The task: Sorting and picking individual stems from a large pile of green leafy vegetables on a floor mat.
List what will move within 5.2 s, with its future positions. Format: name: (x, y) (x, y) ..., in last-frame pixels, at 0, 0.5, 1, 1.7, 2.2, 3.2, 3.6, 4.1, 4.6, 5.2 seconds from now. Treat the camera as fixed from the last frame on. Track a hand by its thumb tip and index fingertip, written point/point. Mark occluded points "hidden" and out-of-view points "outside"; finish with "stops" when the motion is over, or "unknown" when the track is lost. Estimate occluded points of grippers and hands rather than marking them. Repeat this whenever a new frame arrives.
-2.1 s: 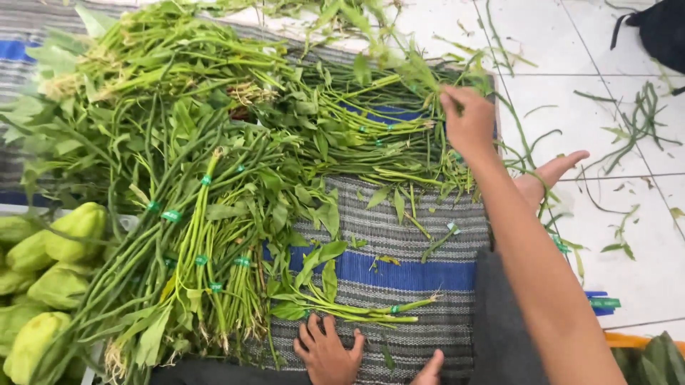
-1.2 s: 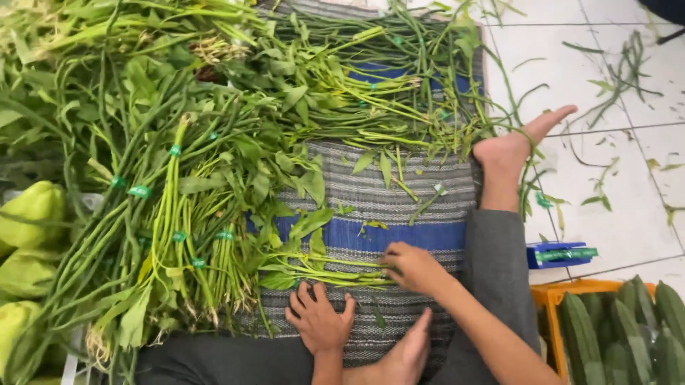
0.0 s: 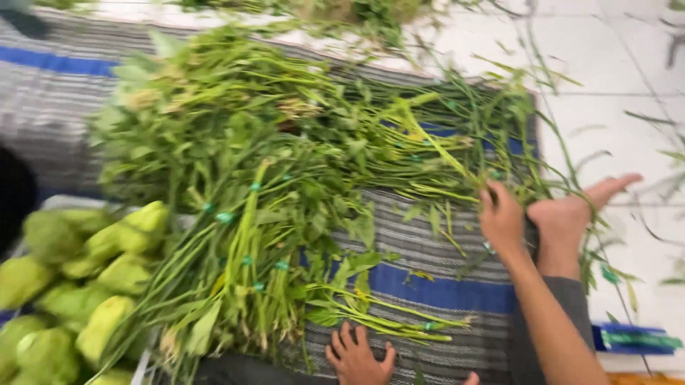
water spinach bunch: (369, 315) (369, 319) (368, 314) (352, 306) (359, 299) stops
blue tape dispenser: (634, 340) (634, 340) (634, 340) (634, 340) (634, 340) (634, 340) (619, 313) (632, 324) stops
left hand: (386, 346)/(362, 333) (386, 343)/(352, 326) (377, 356)/(360, 344) (381, 316)/(386, 307) outside outside/(468, 359) outside/(465, 348) outside/(500, 362) outside/(520, 372) outside/(522, 373)
right hand: (484, 200)/(485, 187) (438, 338)/(433, 325) (423, 342)/(423, 307) (430, 334)/(422, 314) outside/(541, 382) (613, 303)/(634, 310) (642, 315)/(649, 312) (618, 324)/(623, 324) (586, 325)/(584, 321) (575, 328)/(575, 321)

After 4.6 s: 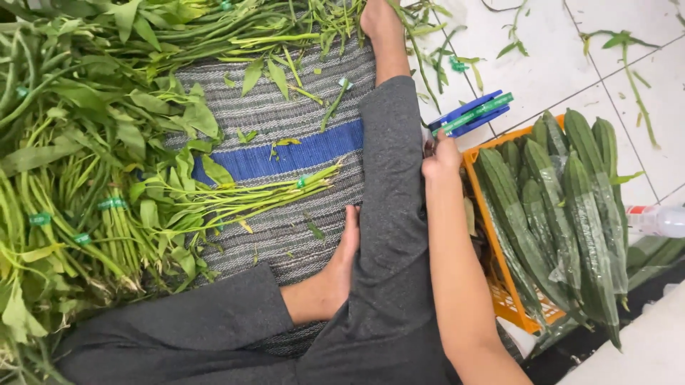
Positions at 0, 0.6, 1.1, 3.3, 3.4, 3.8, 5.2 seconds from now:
water spinach bunch: (241, 199) (241, 199) (241, 199) (241, 199) (241, 199) (241, 199) (215, 206)
strip of green printed tape: hidden hidden (427, 139) (360, 183) (301, 229) (288, 252) (278, 192)
blue tape dispenser: (471, 114) (474, 114) (469, 117) (447, 116) stops
left hand: (391, 302)/(350, 206) (388, 299)/(353, 206) (385, 304)/(349, 204) outside (245, 343)/(235, 323) (271, 246)/(282, 247) (248, 180)/(255, 154)
right hand: (444, 130)/(442, 127) (434, 137)/(436, 131) (437, 131)/(425, 135) (355, 199)/(362, 184) (295, 255)/(301, 233) (297, 277)/(294, 256) (281, 208)/(285, 202)

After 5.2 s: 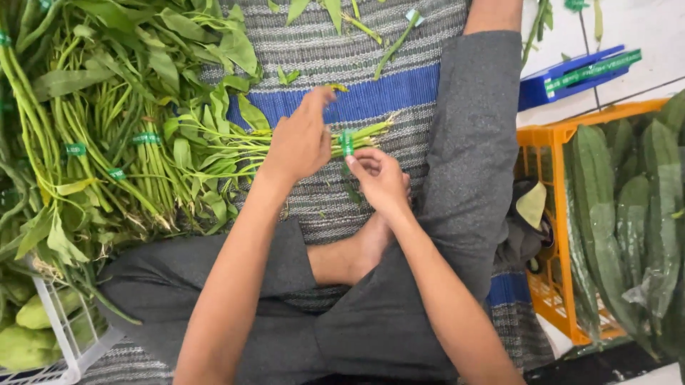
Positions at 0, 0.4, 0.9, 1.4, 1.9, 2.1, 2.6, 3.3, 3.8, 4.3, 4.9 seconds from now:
water spinach bunch: (284, 148) (288, 153) (284, 164) (284, 170) (286, 172) (285, 174) (286, 179) (285, 175) (289, 166) (288, 172) (288, 177)
strip of green printed tape: (348, 143) (359, 135) (372, 130) (338, 134) (334, 145) (342, 134) (354, 134) (371, 129) (343, 159) stops
left hand: (320, 128)/(331, 100) (319, 166)/(327, 138) (323, 165)/(323, 149) (338, 183)/(335, 162) (339, 191)/(334, 171) (338, 190)/(329, 174) (338, 188)/(345, 167) (331, 186)/(333, 175) (336, 175)/(330, 156) (333, 181)/(333, 160) (337, 176)/(333, 167)
right hand: (348, 161)/(353, 155) (358, 152)/(362, 150) (350, 157)/(373, 138) (351, 165)/(347, 140) (349, 167)/(338, 141) (347, 168)/(344, 130) (348, 173)/(356, 115) (365, 155)/(382, 106) (345, 170)/(354, 128) (342, 172)/(347, 134) (340, 169)/(343, 136)

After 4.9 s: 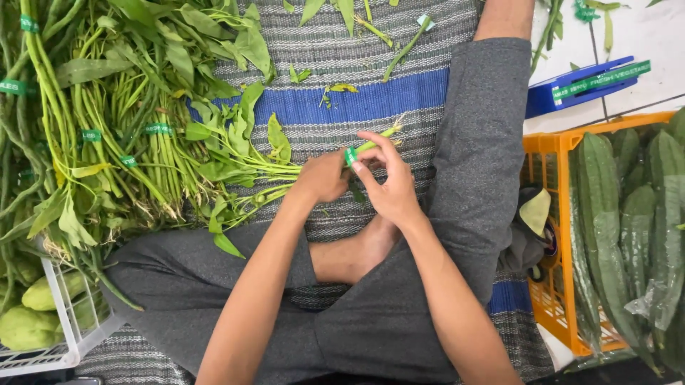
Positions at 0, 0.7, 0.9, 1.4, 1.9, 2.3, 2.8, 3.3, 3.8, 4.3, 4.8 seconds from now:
water spinach bunch: (300, 173) (300, 173) (299, 172) (296, 172) (298, 172) (301, 177) (303, 185) (302, 197) (300, 188) (297, 185) (285, 187)
strip of green printed tape: (350, 156) (354, 155) (355, 155) (353, 155) (354, 155) (349, 167) (349, 183) (349, 197) (346, 181) (351, 173) hidden
left hand: (348, 174)/(344, 166) (351, 173)/(345, 161) (355, 162)/(349, 155) (344, 144)/(350, 149) (343, 142)/(354, 143) (351, 154)/(352, 165) (350, 167)/(348, 183) (350, 185)/(359, 202) (345, 173)/(350, 189) (347, 164)/(351, 164) (348, 169)/(337, 165)
right hand: (353, 166)/(358, 133) (361, 169)/(375, 153) (361, 171)/(376, 155) (362, 170)/(379, 155) (356, 170)/(390, 155) (351, 179)/(383, 149) (359, 175)/(396, 161) (392, 142)/(415, 144) (380, 168)/(380, 150) (363, 180)/(356, 174) (360, 177)/(359, 154)

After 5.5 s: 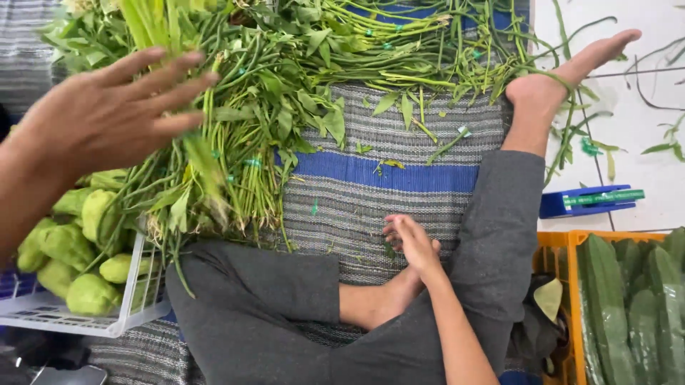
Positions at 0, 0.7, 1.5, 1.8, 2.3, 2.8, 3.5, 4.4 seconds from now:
water spinach bunch: (177, 91) (192, 67) stops
long green bean: hidden hidden hidden hidden (340, 25) (347, 130) (356, 167) (356, 167)
left hand: (140, 118)/(195, 104) (269, 279)/(253, 253) (378, 223)/(366, 189) (378, 230)/(364, 193) (377, 228)/(361, 194) (383, 226)/(367, 192) stops
right hand: (399, 220)/(386, 220) (391, 248)/(399, 252) (402, 104)/(400, 98) (386, 64)/(383, 55) (401, 14)/(396, 12) (442, 131)/(434, 124) (393, 168)/(384, 155) (389, 162)/(384, 155)

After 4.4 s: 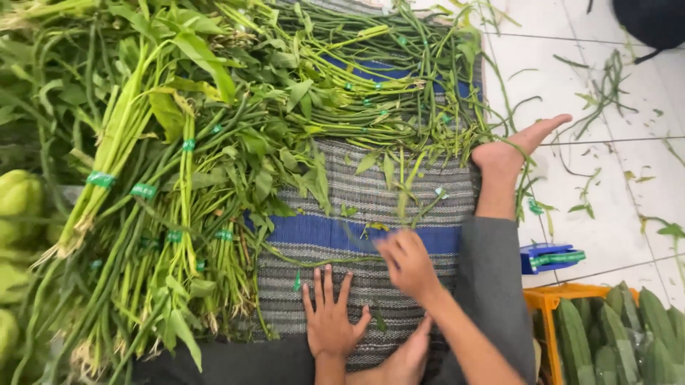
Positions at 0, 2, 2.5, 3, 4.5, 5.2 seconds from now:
long green bean: (355, 237) (331, 266) stops
left hand: (364, 308)/(347, 272) (354, 300)/(319, 275) (355, 298)/(320, 276) (357, 295)/(322, 271) (358, 297)/(324, 273) (361, 299)/(327, 275)

